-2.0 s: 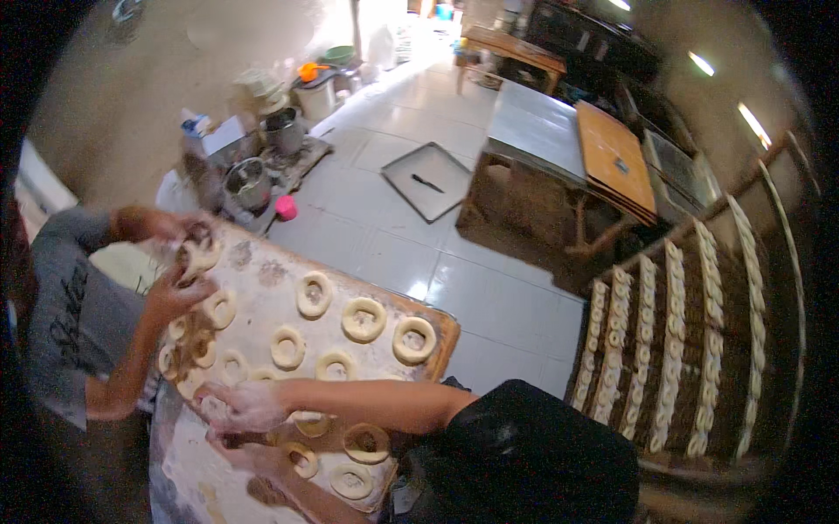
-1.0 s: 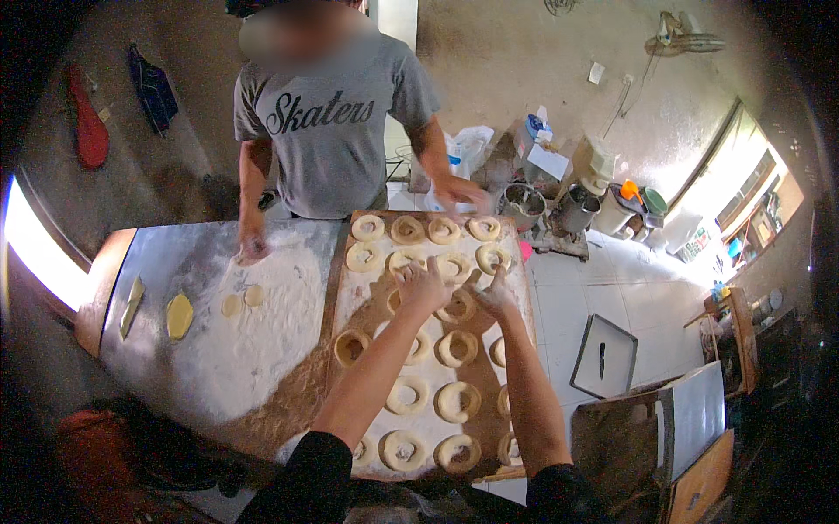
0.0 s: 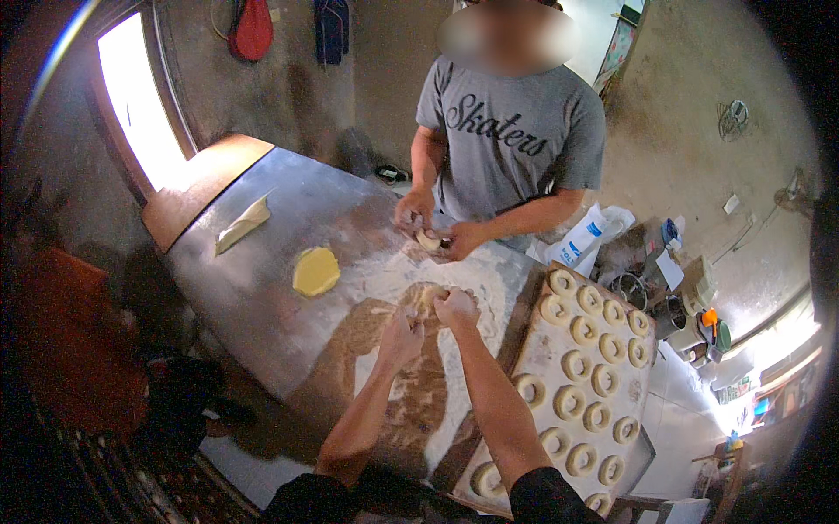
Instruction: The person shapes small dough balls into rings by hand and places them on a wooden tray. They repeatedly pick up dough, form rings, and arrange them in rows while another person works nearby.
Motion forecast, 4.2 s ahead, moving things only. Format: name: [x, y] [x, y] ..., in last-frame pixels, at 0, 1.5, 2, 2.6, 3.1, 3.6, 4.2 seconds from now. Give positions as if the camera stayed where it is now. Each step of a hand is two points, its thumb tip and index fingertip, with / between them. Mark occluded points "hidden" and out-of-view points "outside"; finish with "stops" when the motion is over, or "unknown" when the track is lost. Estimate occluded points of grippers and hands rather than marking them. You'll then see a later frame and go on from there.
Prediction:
dough piece: [427, 301] [624, 389] [672, 391] [629, 388] [643, 390] stops
left hand: [420, 324]/[410, 311] [577, 352]/[580, 346] [652, 372]/[651, 360] [617, 387]/[623, 348] [574, 384]/[574, 365] [466, 443]/[443, 437] [486, 450]/[461, 429]
right hand: [442, 298]/[456, 293] [624, 362]/[603, 339] [682, 375]/[670, 362] [621, 384]/[642, 363] [640, 402]/[647, 390] [611, 499]/[600, 502] [651, 466]/[617, 462]

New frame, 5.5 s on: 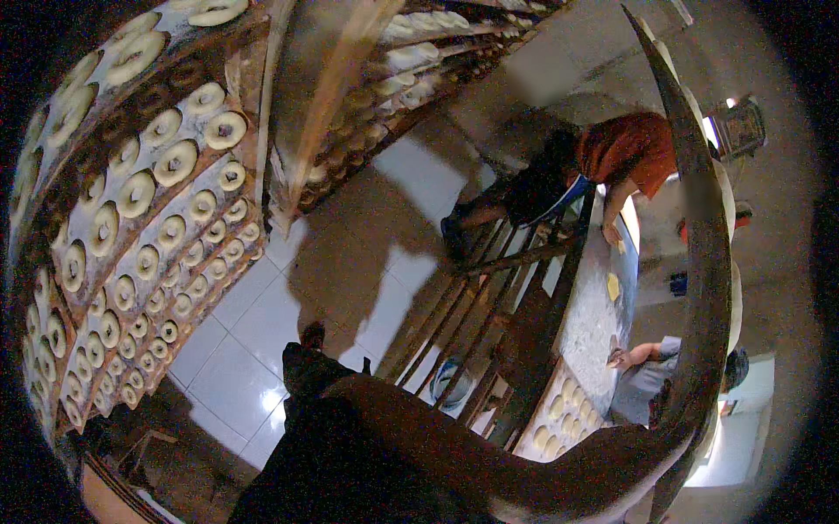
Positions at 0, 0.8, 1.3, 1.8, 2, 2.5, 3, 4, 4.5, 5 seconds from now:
wooden tray of dough rings: [701, 262] [517, 158] [511, 114] [484, 86] [475, 80] [454, 55] [450, 40] hidden hidden hidden
dough piece: hidden hidden hidden hidden hidden hidden hidden [552, 413] [549, 405] [574, 351]
dough piece: hidden hidden hidden hidden hidden hidden hidden [559, 395] [559, 385] [583, 330]
left hand: [558, 449]/[570, 437] [452, 222]/[453, 208] [497, 166]/[486, 152] [496, 135]/[484, 122] [491, 137]/[479, 122] [467, 78]/[441, 68] [462, 50]/[449, 50] [541, 387]/[541, 394] [557, 381]/[560, 384] [586, 331]/[589, 329]
right hand: [672, 422]/[658, 404] [599, 261]/[580, 247] [598, 178]/[582, 170] [574, 122]/[559, 118] [559, 100]/[544, 96] [508, 39]/[495, 39] [496, 28]/[489, 32] [480, 352]/[468, 353] [542, 400]/[540, 411] [569, 354]/[572, 362]

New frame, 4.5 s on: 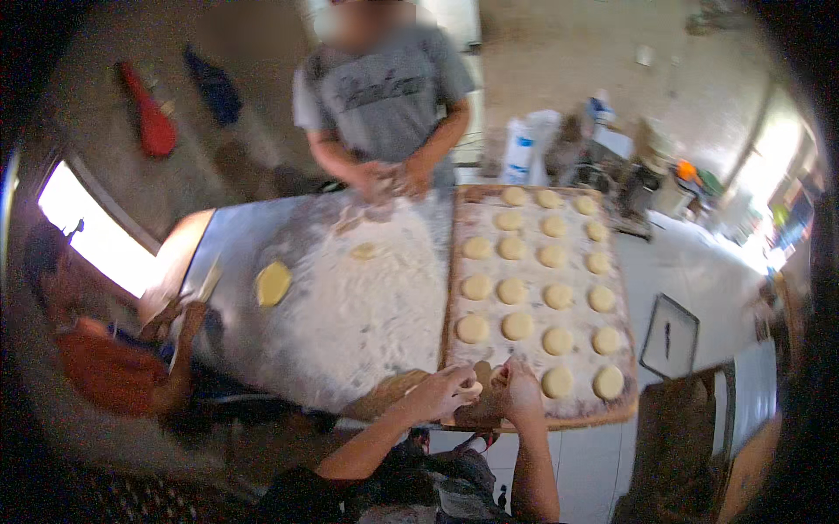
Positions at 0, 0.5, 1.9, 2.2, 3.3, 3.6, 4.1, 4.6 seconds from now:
dough piece: [498, 377] [393, 336] [433, 362] [492, 357] [478, 395] stops
dough piece: [469, 388] [360, 340] [352, 341] stops
dough piece: [472, 327] [472, 327] [472, 327] [472, 327] [472, 327] [472, 327] [485, 324] [432, 315]
dough piece: [516, 325] [516, 325] [516, 325] [516, 325] [516, 325] [516, 325] [519, 323] [397, 314]
left hand: [467, 397]/[465, 377] [359, 333]/[351, 322] [418, 338]/[422, 336] [471, 361]/[469, 350] [470, 351]/[445, 334] [468, 404]/[444, 360] [486, 338]/[473, 320] [361, 302]/[352, 290]
right hand: [492, 380]/[504, 368] [400, 335]/[407, 319] [453, 328]/[438, 323] [483, 365]/[479, 339] [489, 355]/[503, 335] [480, 383]/[500, 342] [513, 321]/[524, 311] [399, 311]/[404, 295]

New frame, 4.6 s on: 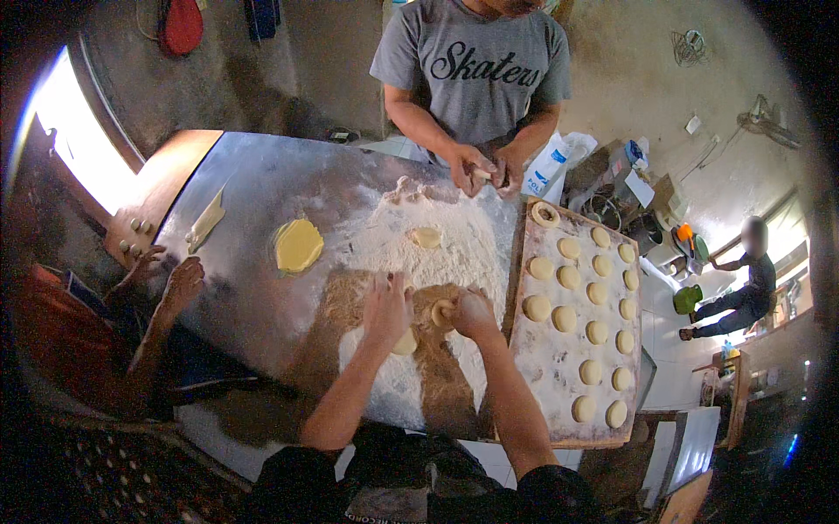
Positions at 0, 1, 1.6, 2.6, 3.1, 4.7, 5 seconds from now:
dough piece: [496, 329] [397, 285] stops
dough piece: [444, 313] [481, 343] [560, 369] [524, 365] stops
dough piece: [583, 409] [583, 409] [583, 409] [583, 409] [583, 409] [447, 319] [474, 332]
left hand: [412, 294]/[404, 278] [460, 318]/[460, 309] [546, 344]/[546, 332] [515, 337]/[496, 304] [528, 357]/[520, 324] [444, 311]/[437, 280] [459, 311]/[458, 298]
right hand: [445, 310]/[453, 293] [497, 326]/[475, 306] [579, 341]/[560, 329] [534, 340]/[552, 314] [554, 374]/[568, 353] [471, 312]/[464, 288] [489, 309]/[474, 292]

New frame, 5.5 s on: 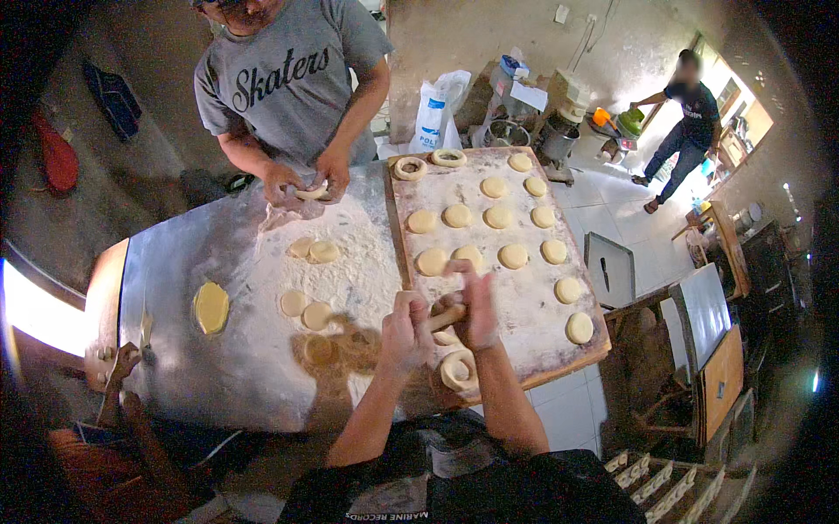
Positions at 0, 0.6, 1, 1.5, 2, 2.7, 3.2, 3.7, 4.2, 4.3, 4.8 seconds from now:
dough piece: [446, 316] [538, 325] [518, 358] stops
dough piece: [579, 327] [579, 327] [579, 327] [579, 327] [575, 327] [356, 287] [329, 284] [313, 294] [387, 314] [408, 316] [536, 315]
dough piece: [568, 290] [568, 290] [568, 290] [568, 290] [568, 290] [365, 326] [357, 342] stops
left hand: [418, 307]/[419, 302] [509, 306]/[504, 301] [504, 309]/[475, 292] [496, 365]/[483, 324] [549, 305]/[533, 289] [370, 338]/[368, 320] [329, 291]/[322, 287] [309, 300]/[294, 284] [364, 299]/[362, 290] [383, 293]/[391, 290] [511, 302]/[503, 295]
right hand: [470, 278]/[436, 266] [577, 293]/[530, 272] [521, 312]/[531, 292] [509, 353]/[518, 316] [579, 330]/[588, 322] [363, 282]/[361, 261] [344, 284]/[345, 271] [322, 294]/[318, 270] [386, 282]/[374, 271] [402, 289]/[390, 278] [575, 282]/[539, 268]

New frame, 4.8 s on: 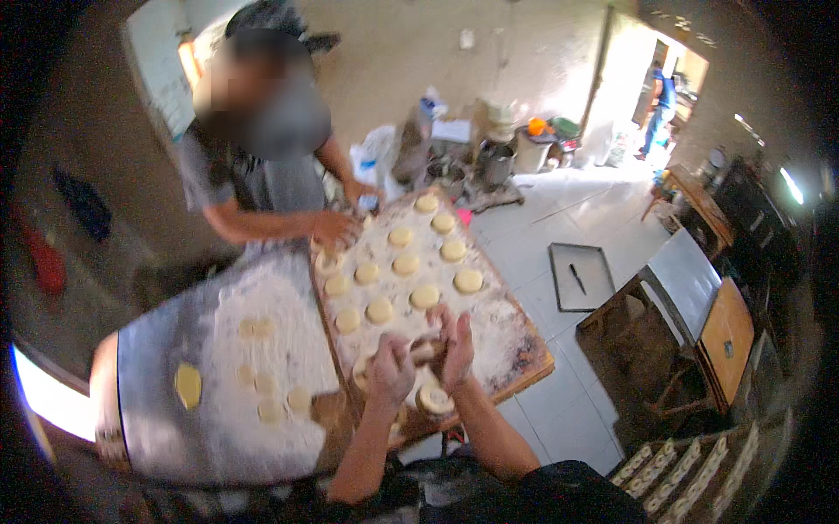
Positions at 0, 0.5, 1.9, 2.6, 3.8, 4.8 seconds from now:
dough piece: [426, 351] [442, 344] [412, 357] stops
dough piece: [299, 400] [299, 400] [276, 404] [276, 389] [478, 360] [465, 371]
left hand: [407, 343]/[400, 338] [431, 333]/[419, 327] [284, 410]/[272, 398] [272, 387]/[266, 373] [479, 342]/[473, 338] [434, 368]/[410, 346]
right hand: [466, 310]/[432, 304] [470, 314]/[435, 307] [286, 404]/[288, 391] [288, 355]/[279, 356] [491, 334]/[474, 322] [448, 370]/[456, 341]

